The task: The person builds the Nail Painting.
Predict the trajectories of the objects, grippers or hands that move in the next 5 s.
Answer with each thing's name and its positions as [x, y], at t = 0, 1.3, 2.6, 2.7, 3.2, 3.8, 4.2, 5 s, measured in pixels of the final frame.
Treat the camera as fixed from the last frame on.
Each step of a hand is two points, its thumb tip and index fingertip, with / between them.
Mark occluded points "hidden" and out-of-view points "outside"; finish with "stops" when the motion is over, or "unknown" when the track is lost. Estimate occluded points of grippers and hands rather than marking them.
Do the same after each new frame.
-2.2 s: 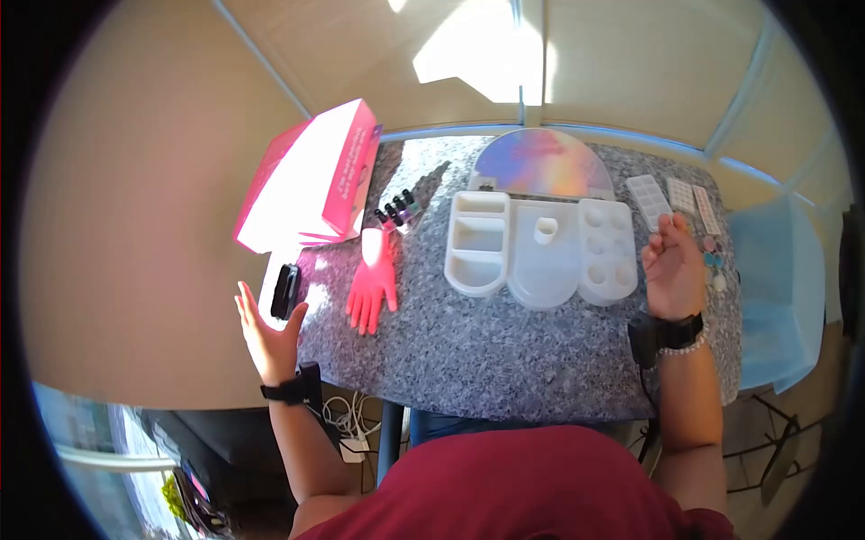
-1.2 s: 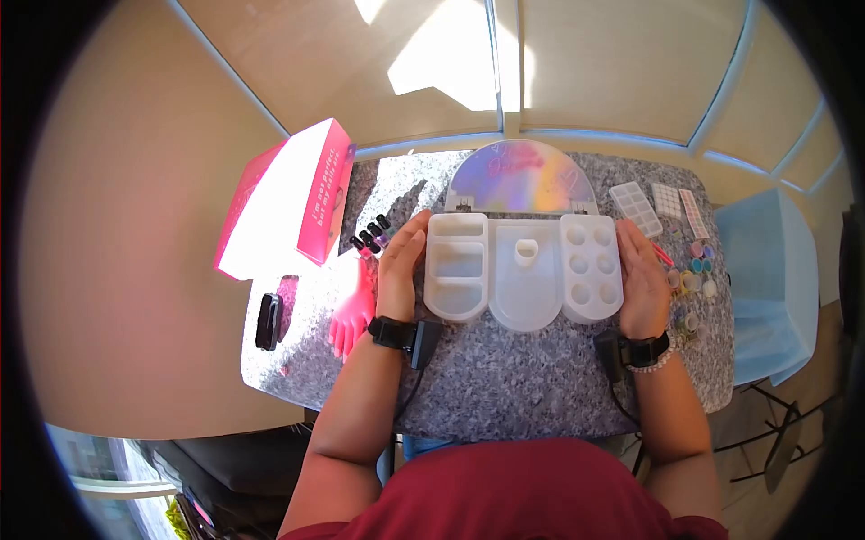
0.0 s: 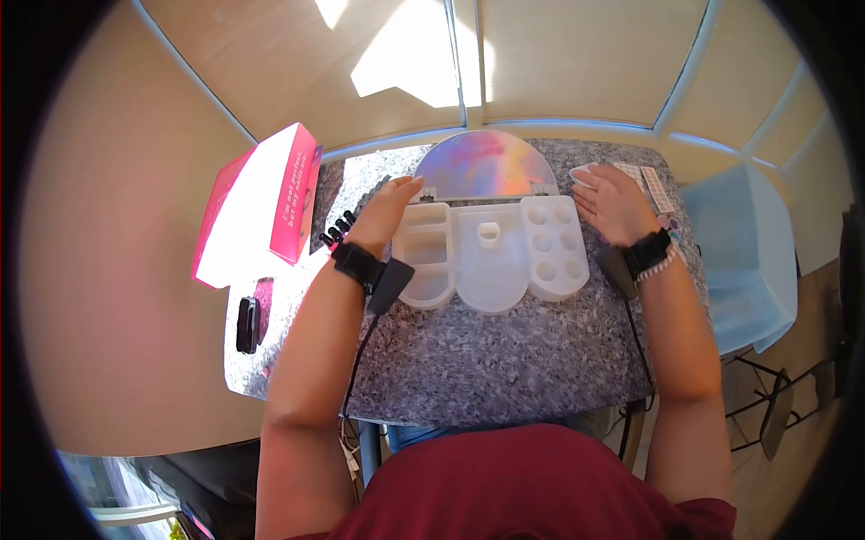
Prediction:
pink glitter pot: [664, 221] [664, 221] [664, 221] [664, 221] [664, 221] [656, 206] [543, 217] [539, 217]
left hand: [413, 177]/[409, 179] [402, 198]/[405, 191] [396, 223]/[394, 201] stops
right hand: [602, 159]/[576, 166] [561, 189]/[548, 177] [649, 227]/[648, 200] [651, 247]/[651, 224] [678, 235]/[675, 217] [653, 211]/[653, 203] [545, 223]/[541, 213] [653, 201]/[652, 189]

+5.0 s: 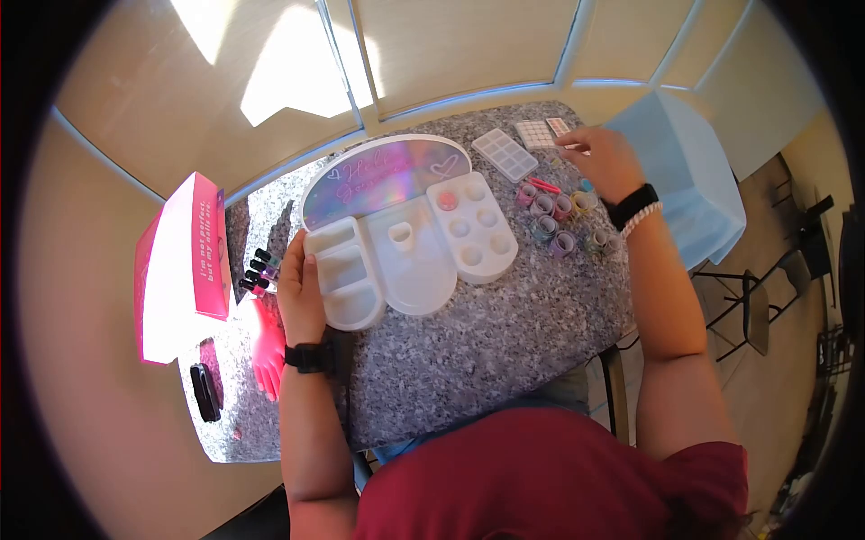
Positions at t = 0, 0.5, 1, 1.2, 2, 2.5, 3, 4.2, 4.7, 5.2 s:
purple glitter pot: [569, 147] [551, 148] [477, 193] [477, 193] [477, 185] stops
blue glitter pot: [587, 185] [587, 185] [587, 185] [587, 185] [516, 192] [464, 227] [461, 219] stops
green glitter pot: [598, 180] [598, 180] [598, 180] [598, 180] [598, 180] [598, 180] [598, 174] [489, 209] stops
silver glitter pot: hidden hidden hidden [612, 199] [612, 199] [612, 199] [612, 199] [612, 199] [608, 196] [486, 247]
right hand: [564, 151]/[561, 140] [548, 155]/[548, 141] [478, 197]/[474, 187] [484, 200]/[477, 187] [521, 204]/[512, 180] [467, 232]/[460, 223] [592, 176]/[591, 167] [560, 199]/[543, 186] [604, 203]/[606, 189] [490, 260]/[493, 239]

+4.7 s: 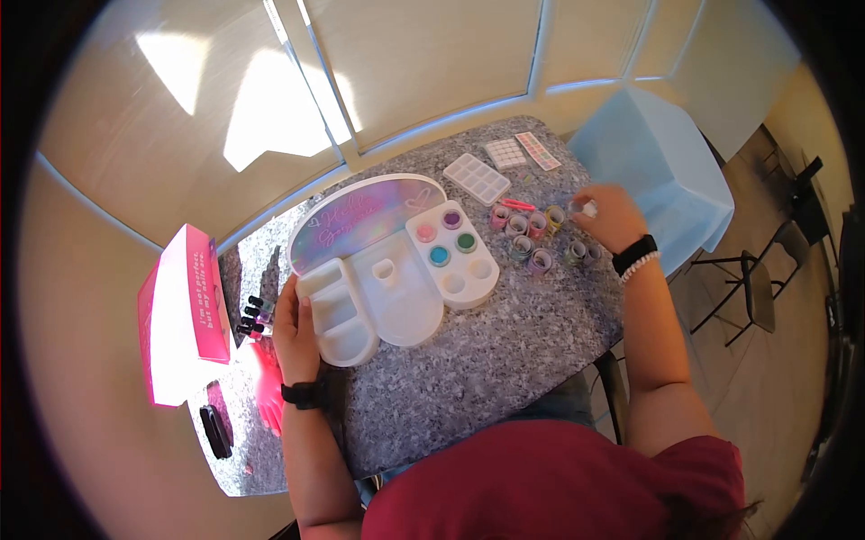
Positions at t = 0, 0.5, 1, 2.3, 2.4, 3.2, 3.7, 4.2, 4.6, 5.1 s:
silver glitter pot: [581, 207] [453, 280] [433, 272] stops
white glitter pot: [581, 212] [581, 212] hidden [487, 268] [486, 268] [473, 262] [455, 251] stops
pink nail polish bottle: [249, 331] [249, 331] [249, 331] [249, 331] [249, 331] [249, 331] [222, 335] [307, 332] stops
left hand: [302, 295]/[296, 273] [304, 295]/[296, 274] [302, 295]/[297, 274] [304, 296]/[294, 274] [304, 296]/[294, 275] [238, 338]/[223, 333] [217, 337]/[208, 334] [303, 337]/[294, 323] [241, 325]/[229, 312] [247, 324]/[240, 311]
right hand: [579, 214]/[580, 199] [464, 289]/[464, 269] [522, 232]/[525, 210] [481, 280]/[482, 261] [482, 277]/[481, 256] [475, 271]/[475, 251] [457, 262]/[460, 244] stops

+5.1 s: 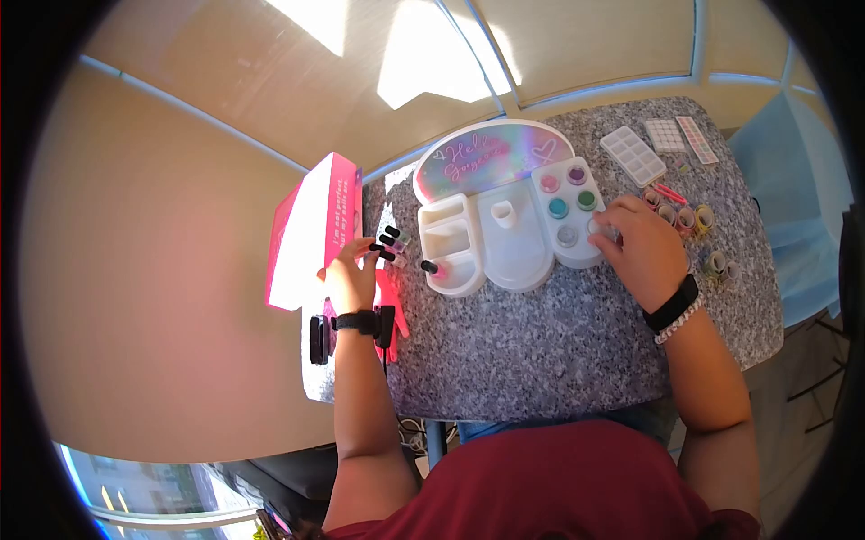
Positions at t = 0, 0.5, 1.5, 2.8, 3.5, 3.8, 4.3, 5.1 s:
light pink nail polish bottle: [383, 250] [439, 269] stops
purple nail polish bottle: [392, 243] [392, 243] [386, 245] [449, 273] stops
green nail polish bottle: [397, 235] [397, 235] [397, 235] [398, 236] [462, 261] [461, 265] [459, 272] [459, 272]
nail polish bottle with black cap: [391, 256] [391, 256] [391, 256] [391, 256] [391, 256] [391, 256] [382, 256] [441, 284]
left hand: [378, 252]/[373, 238] [426, 273]/[424, 261] [379, 235]/[376, 235] [402, 231]/[391, 226] [457, 254]/[459, 252] [462, 254]/[465, 254] [385, 250]/[374, 239] [440, 289]/[432, 276]

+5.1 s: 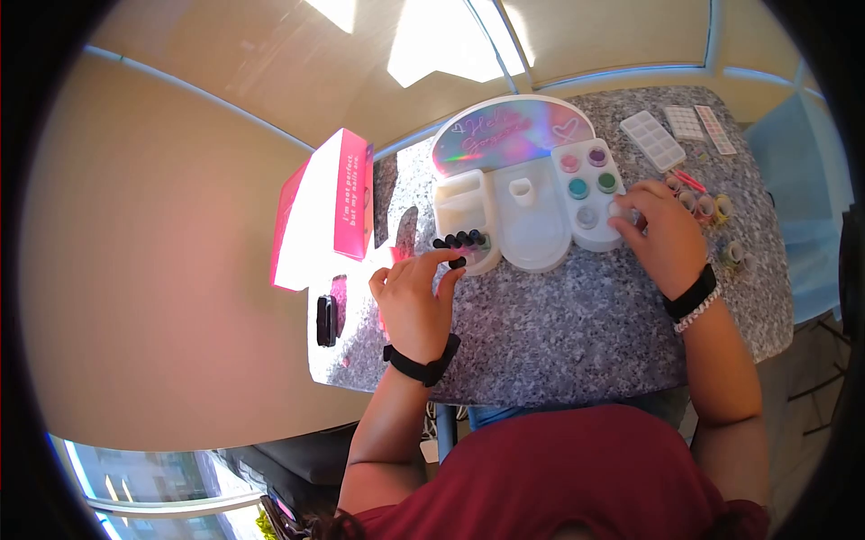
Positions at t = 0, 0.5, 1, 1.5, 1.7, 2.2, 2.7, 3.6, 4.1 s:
pink patterned foil roll: [668, 190] [668, 190] [668, 190] [668, 190] [668, 190] [668, 190] [668, 190] [616, 276] [582, 267]
left hand: [458, 267]/[451, 254] [439, 248]/[426, 237] [381, 222]/[368, 217] [404, 207]/[414, 198] [399, 212]/[408, 200] [372, 222]/[386, 193] [509, 242]/[531, 238] [581, 299]/[580, 262] [576, 290]/[571, 258]
right hand: [618, 221]/[623, 202] [618, 221]/[623, 204] [620, 229]/[625, 212] [623, 232]/[629, 216] [621, 219]/[623, 200] [672, 191]/[678, 180] [648, 195]/[655, 178] [587, 303]/[589, 271] [696, 226]/[694, 195]

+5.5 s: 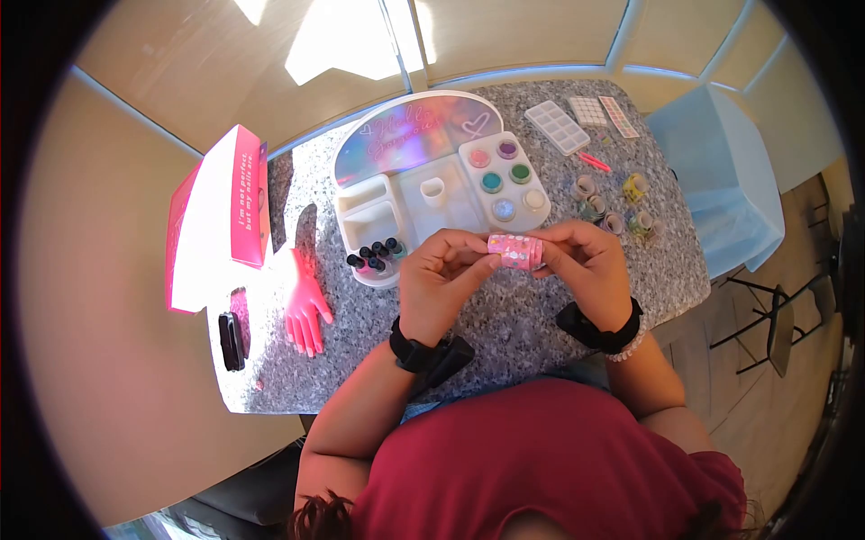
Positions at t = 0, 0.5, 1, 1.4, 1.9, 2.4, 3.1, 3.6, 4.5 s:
pink patterned foil roll: [504, 250] [506, 247] [479, 249] [481, 244] [501, 270] [508, 291] [601, 226] [541, 284] [528, 270]
purple patterned foil roll: [612, 225] [612, 225] [612, 225] [612, 225] [612, 225] [612, 225] [557, 256] [508, 282] [495, 266]
left hand: [489, 260]/[483, 243] [488, 255]/[484, 238] [481, 243]/[480, 226] [467, 233]/[486, 231] [501, 277]/[503, 263] [508, 291]/[518, 270] [495, 253]/[517, 253] [499, 275]/[509, 263] [490, 265]/[498, 244]
right hand: [539, 247]/[530, 233] [533, 239]/[526, 221] [491, 269]/[489, 236] [505, 266]/[512, 255] [521, 252]/[525, 236] [520, 302]/[520, 266] [600, 237]/[609, 211] [535, 304]/[535, 260] [533, 282]/[531, 245]

